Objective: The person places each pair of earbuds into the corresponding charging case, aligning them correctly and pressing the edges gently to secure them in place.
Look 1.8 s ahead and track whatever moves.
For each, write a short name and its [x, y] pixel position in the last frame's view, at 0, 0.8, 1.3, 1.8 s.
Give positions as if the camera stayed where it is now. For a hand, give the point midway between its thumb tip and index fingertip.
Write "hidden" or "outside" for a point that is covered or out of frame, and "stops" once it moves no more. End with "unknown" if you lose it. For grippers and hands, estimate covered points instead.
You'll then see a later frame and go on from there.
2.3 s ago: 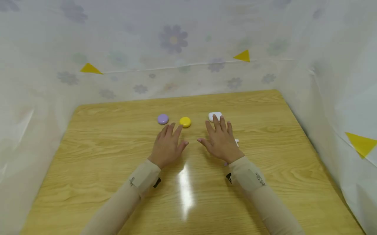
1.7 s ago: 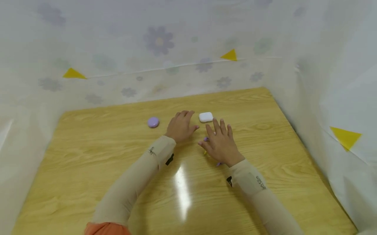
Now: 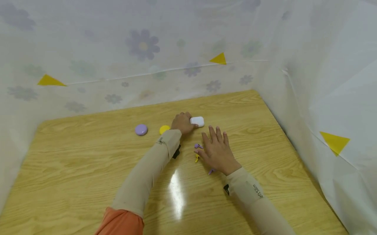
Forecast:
white earbud charging case: [197, 121] [197, 123] [197, 123] [191, 126]
left hand: [196, 122] [197, 124] [196, 124] [190, 127]

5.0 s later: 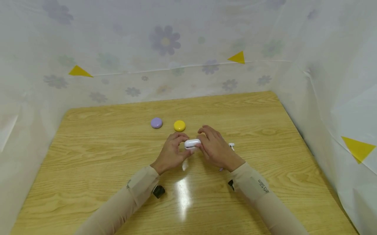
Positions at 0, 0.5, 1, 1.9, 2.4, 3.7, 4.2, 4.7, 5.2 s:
right hand: [199, 142] [200, 138] [201, 137] [223, 120] [221, 126] [220, 137] stops

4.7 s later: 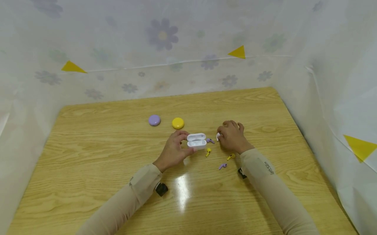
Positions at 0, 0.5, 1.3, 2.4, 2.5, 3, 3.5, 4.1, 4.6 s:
white earbud: [218, 136] [218, 133] [211, 128] [194, 140] [194, 140] stops
right hand: [220, 135] [220, 133] [213, 128] [198, 143] [198, 143] [196, 144] [196, 145] [196, 145] [213, 125]

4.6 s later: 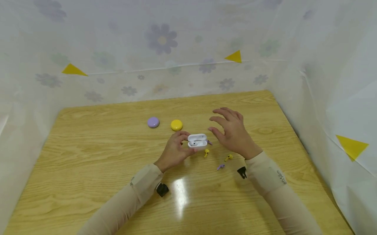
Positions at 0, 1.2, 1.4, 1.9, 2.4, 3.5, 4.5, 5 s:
white earbud: hidden hidden [228, 143] [228, 143] [228, 143] [222, 132] [207, 132] [203, 138]
right hand: [211, 125] [227, 141] [229, 143] [230, 146] [230, 146] [223, 133] [209, 133] [203, 139]

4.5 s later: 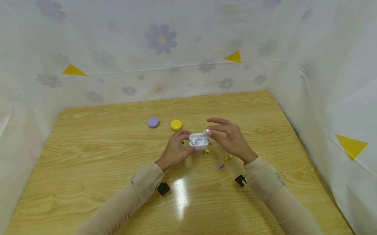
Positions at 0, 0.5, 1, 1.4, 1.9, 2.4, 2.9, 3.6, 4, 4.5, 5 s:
white earbud: [207, 132] [202, 138] stops
right hand: [208, 132] [203, 138] [203, 139] [202, 139] [200, 139] [202, 138] [202, 138] [203, 139] stops

